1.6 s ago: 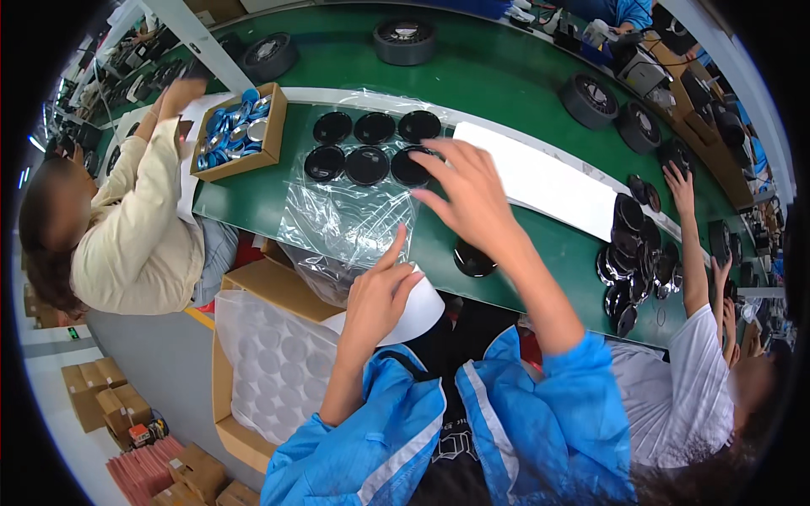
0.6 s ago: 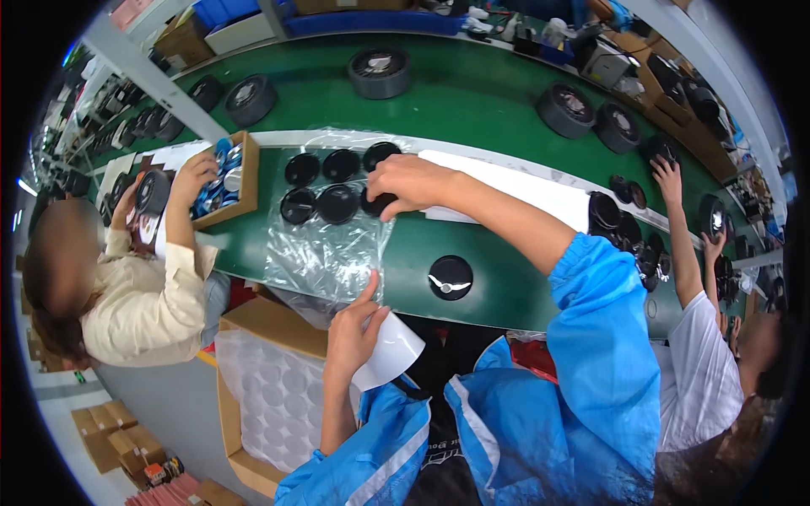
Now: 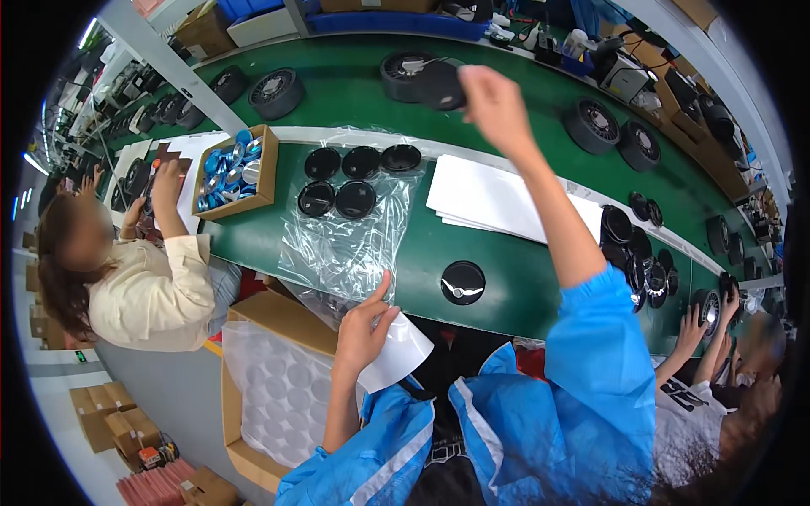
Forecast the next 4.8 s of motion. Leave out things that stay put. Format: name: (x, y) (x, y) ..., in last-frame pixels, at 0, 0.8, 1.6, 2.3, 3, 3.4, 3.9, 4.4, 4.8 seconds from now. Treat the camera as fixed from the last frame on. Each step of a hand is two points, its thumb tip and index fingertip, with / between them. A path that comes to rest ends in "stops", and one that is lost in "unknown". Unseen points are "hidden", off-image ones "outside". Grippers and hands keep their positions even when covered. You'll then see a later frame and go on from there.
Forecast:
glossy black disc: (440, 85) (511, 282) stops
glossy black disc: (639, 206) (639, 206) (656, 209) (635, 236) hidden hidden hidden hidden hidden
white sticker backing sheet: (397, 350) (407, 357) (405, 346) (407, 355) (461, 338) (479, 325) (469, 356) stops
left hand: (390, 313)/(380, 320) (390, 332)/(372, 345) (386, 321)/(371, 337) (389, 329)/(378, 340) (447, 310)/(451, 318) (458, 336)/(455, 334) (463, 339)/(464, 338) (462, 339)/(458, 335) (457, 350)/(450, 344)
right hand: (452, 86)/(445, 96) (663, 190)/(673, 186) (646, 209)/(664, 198) (626, 238)/(638, 221) (480, 336)/(483, 309) (481, 350)/(481, 329) (489, 349)/(489, 337) (532, 286)/(534, 284) (528, 281)/(529, 280)

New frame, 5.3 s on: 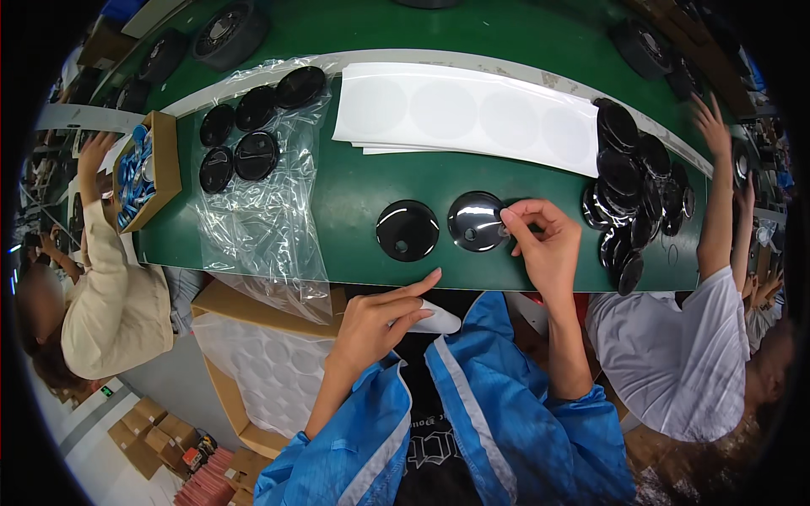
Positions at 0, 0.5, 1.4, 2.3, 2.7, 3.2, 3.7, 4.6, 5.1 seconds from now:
glossy black disc: (408, 230) (408, 230) (408, 230) (408, 230) (408, 230) (408, 230) (395, 234) (551, 199) hidden
glossy black disc: (477, 221) (477, 221) (477, 221) (477, 221) (477, 221) (482, 219) (413, 233) (563, 201) hidden
white sticker backing sheet: (435, 319) (440, 322) (397, 326) (402, 320) (402, 320) (393, 331) (381, 301) hidden hidden
left hand: (422, 315)/(413, 308) (432, 323)/(430, 311) (375, 306)/(382, 303) (396, 319)/(378, 323) (398, 318)/(387, 315) (381, 322)/(382, 324) (355, 291)/(363, 292) (269, 239)/(253, 232) (361, 335)/(367, 317)
right hand: (504, 214)/(507, 212) (453, 337)/(457, 303) (436, 347)/(430, 337) (440, 218)/(439, 212) (439, 218)/(440, 213) (479, 240)/(474, 209) (413, 257)/(404, 210) (538, 223)/(551, 192) (506, 208)/(513, 187)

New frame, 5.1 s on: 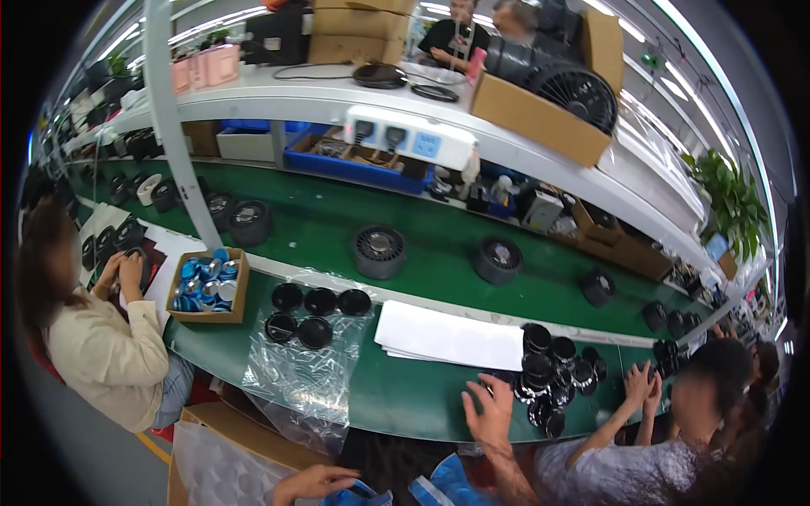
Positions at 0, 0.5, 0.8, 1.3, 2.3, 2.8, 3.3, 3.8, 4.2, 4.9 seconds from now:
glossy black disc: (314, 333) (314, 333) (317, 328) (369, 277) (391, 391) (391, 391) (391, 391) (391, 391) (390, 397) (395, 396)
glossy black disc: (280, 328) (280, 328) (280, 328) (280, 328) (285, 326) (285, 326) (347, 261) (441, 407) (445, 409) (436, 407)
left hand: (349, 479)/(352, 470) (352, 393)/(339, 374) (352, 390)/(340, 371) (350, 392)/(336, 374) (332, 383)/(315, 365) (335, 385)/(316, 367) (327, 387)/(309, 367) (381, 405)/(374, 372) (396, 421)/(396, 383) (431, 433)/(439, 398)
right hand: (466, 394)/(471, 380) (378, 356)/(376, 350) (322, 334)/(319, 318) (378, 268)/(375, 284) (289, 342)/(284, 317) (285, 343)/(279, 318) (368, 253)/(361, 267) (454, 407)/(464, 396) (439, 424)/(452, 382) (448, 361)/(447, 353)

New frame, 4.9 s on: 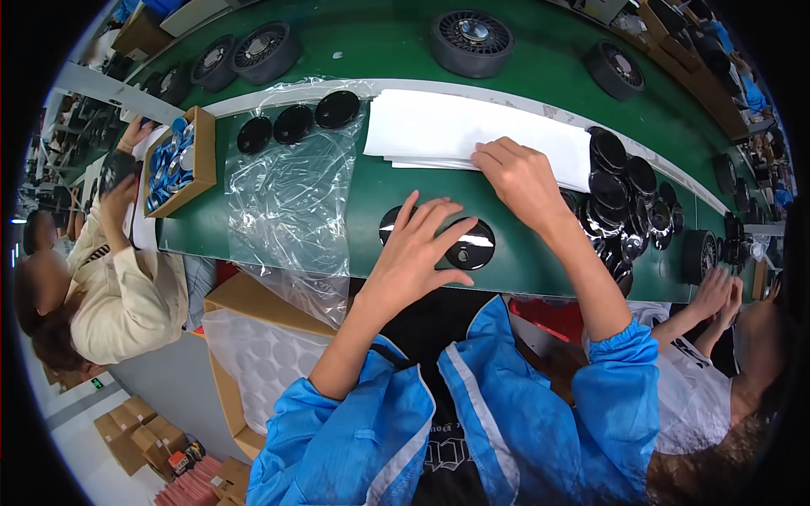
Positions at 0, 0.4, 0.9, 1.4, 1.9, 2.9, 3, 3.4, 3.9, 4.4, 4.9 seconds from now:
white sticker backing sheet: (480, 137) (479, 136) (412, 305) (415, 317) (429, 324) (435, 325) (435, 325) (436, 325) (452, 304) (425, 316) (419, 330)
left hand: (462, 276)/(472, 226) (462, 274)/(471, 223) (408, 288)/(414, 266) (421, 295)/(425, 286) (430, 303)/(433, 308) (429, 307)/(429, 299) (431, 306)/(430, 299) (429, 305)/(428, 299) (440, 298)/(433, 305) (418, 322)/(415, 322) (412, 338)/(412, 336)
right hand: (483, 170)/(481, 158) (485, 167)/(485, 164) (428, 363)/(413, 351) (465, 294)/(456, 270) (468, 328)/(451, 310) (488, 229)/(488, 226) (488, 230)/(488, 227) (488, 230)/(488, 225) (485, 291)/(488, 260) (441, 343)/(436, 315) (431, 353)/(423, 330)

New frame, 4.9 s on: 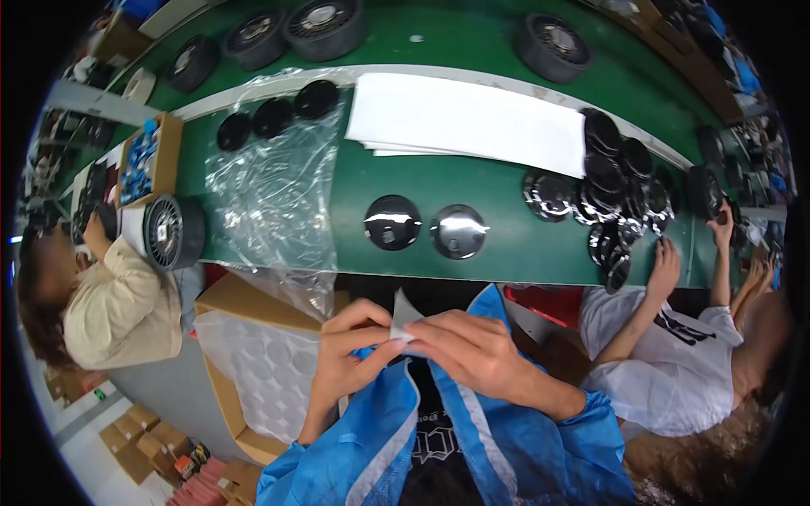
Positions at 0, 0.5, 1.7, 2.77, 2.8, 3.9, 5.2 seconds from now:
glossy black disc: (392, 223) (392, 223) (392, 223) (392, 223) (392, 223) (546, 192) hidden
glossy black disc: (458, 231) (458, 231) (458, 231) (459, 233) (461, 232) (557, 196) hidden
glossy black disc: (316, 100) (316, 100) (316, 100) (316, 100) (316, 100) (316, 100) (400, 211)
white sticker backing sheet: (408, 326) (409, 324) (409, 328) (410, 328) (410, 327) (420, 311) (381, 296)
left hand: (402, 334)/(402, 332) (397, 316)/(403, 311) (402, 306)/(397, 301) (403, 306)/(397, 301) (403, 306)/(397, 301) (386, 284)/(395, 288) (358, 269)/(354, 276)
right hand: (422, 349)/(412, 327) (426, 325)/(425, 313) (418, 207)/(421, 205) (462, 251)/(456, 220) (464, 253)/(459, 220) (547, 218)/(560, 178) (394, 190)/(388, 181)

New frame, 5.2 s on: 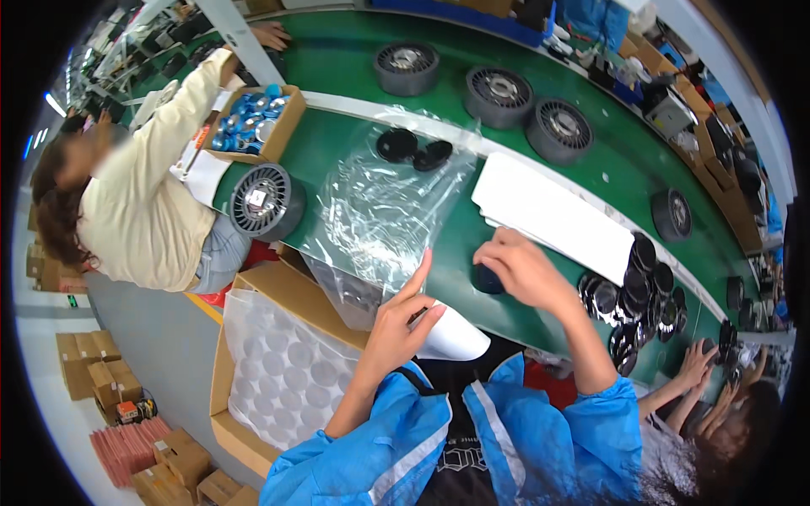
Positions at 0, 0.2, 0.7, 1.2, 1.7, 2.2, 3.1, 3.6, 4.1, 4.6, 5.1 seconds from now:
glossy black disc: (433, 156) (433, 156) (433, 156) (428, 157) (424, 145) (424, 135) (544, 278) (535, 298) stops
white sticker backing sheet: (452, 336) (459, 366) (435, 337) (435, 342) (437, 340) (433, 336) (437, 348) (447, 351) (462, 326) (476, 316) (473, 367)
left hand: (442, 308)/(434, 313) (452, 339)/(448, 339) (429, 310)/(419, 314) (434, 316)/(423, 322) (433, 316)/(423, 321) (429, 310)/(418, 316) (422, 332)/(418, 330) (426, 326)/(428, 335) (441, 294)/(449, 303) (461, 329)/(457, 313) (472, 378)/(478, 366)
right hand: (492, 256)/(487, 247) (488, 285)/(492, 251) (459, 251)/(466, 206) (433, 177)/(429, 158) (418, 151)/(422, 146) (426, 116)/(438, 105) (532, 264)/(531, 254) (512, 321)/(533, 273) (508, 329)/(543, 286) (540, 324)/(568, 301) (486, 373)/(493, 355)

